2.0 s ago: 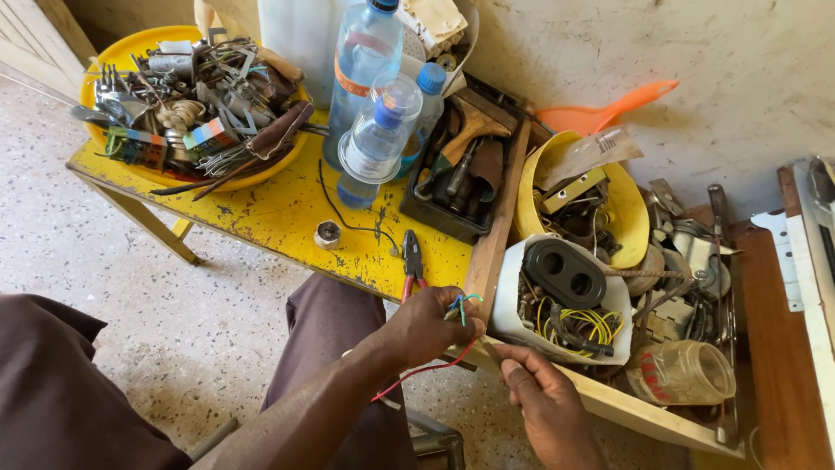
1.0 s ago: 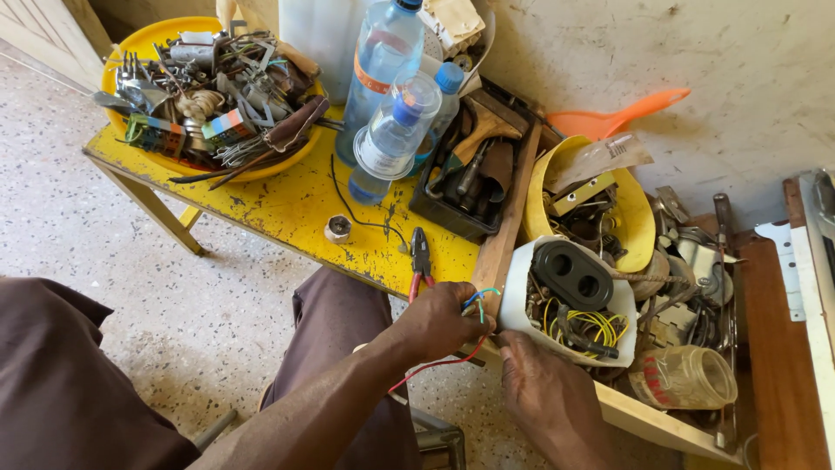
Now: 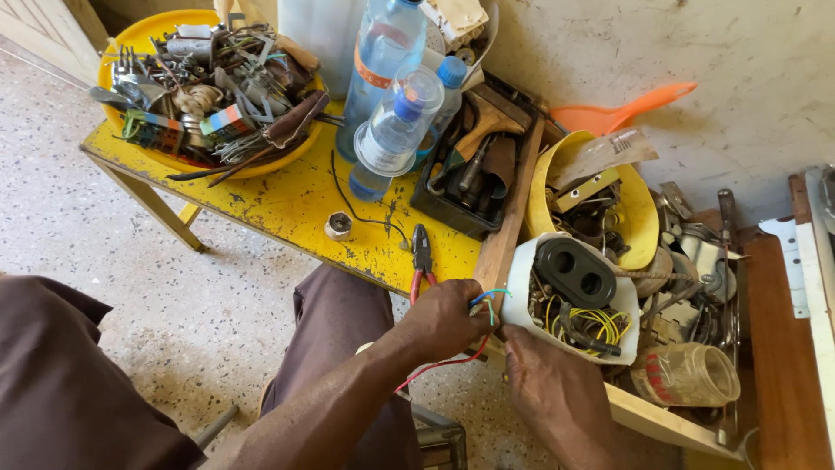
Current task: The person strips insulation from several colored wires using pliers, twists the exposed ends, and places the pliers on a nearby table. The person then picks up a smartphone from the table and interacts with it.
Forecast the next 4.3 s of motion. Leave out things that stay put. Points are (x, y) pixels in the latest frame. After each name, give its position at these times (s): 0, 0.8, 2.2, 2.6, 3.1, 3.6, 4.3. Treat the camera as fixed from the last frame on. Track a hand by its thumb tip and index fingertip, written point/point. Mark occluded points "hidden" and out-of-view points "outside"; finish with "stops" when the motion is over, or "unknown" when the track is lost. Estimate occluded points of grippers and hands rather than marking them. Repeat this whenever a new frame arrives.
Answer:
right hand: (508, 347)/(505, 327) (509, 366)/(506, 336) (512, 366)/(510, 343) (512, 366)/(510, 344) (509, 362)/(507, 341) stops

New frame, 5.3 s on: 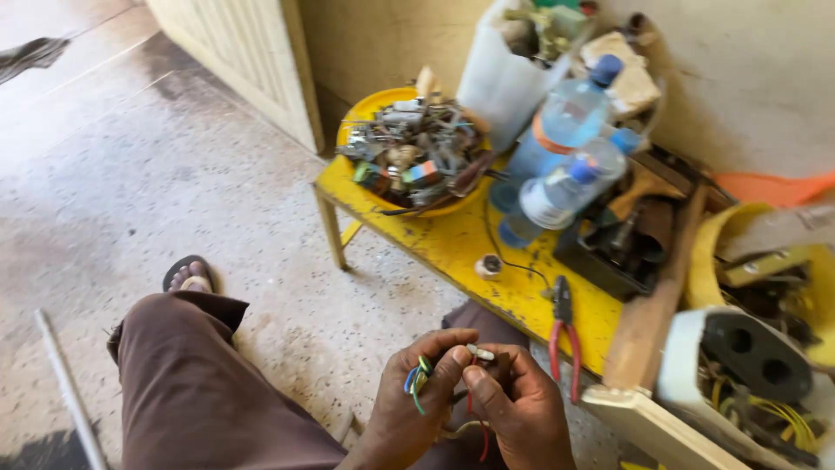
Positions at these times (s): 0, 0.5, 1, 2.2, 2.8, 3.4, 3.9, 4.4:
cable with colored wires: (437, 379) (378, 385) (383, 380) (400, 396) (393, 373) (383, 366) (389, 369) (380, 364)
thin flat metal blade: hidden hidden hidden hidden hidden hidden (517, 319) (516, 287)
left hand: (468, 353)/(478, 339) (381, 349)/(393, 361) (399, 349)/(402, 368) (416, 378)/(429, 376) (409, 355)/(412, 392) (400, 346)/(395, 394) (391, 346)/(412, 361) (386, 341)/(419, 359)
right hand: (473, 372)/(474, 358) (409, 371)/(412, 367) (414, 372)/(418, 362) (435, 391)/(446, 406) (404, 396)/(422, 403) (394, 390)/(415, 412) (487, 322)/(506, 303) (525, 297)/(524, 277)

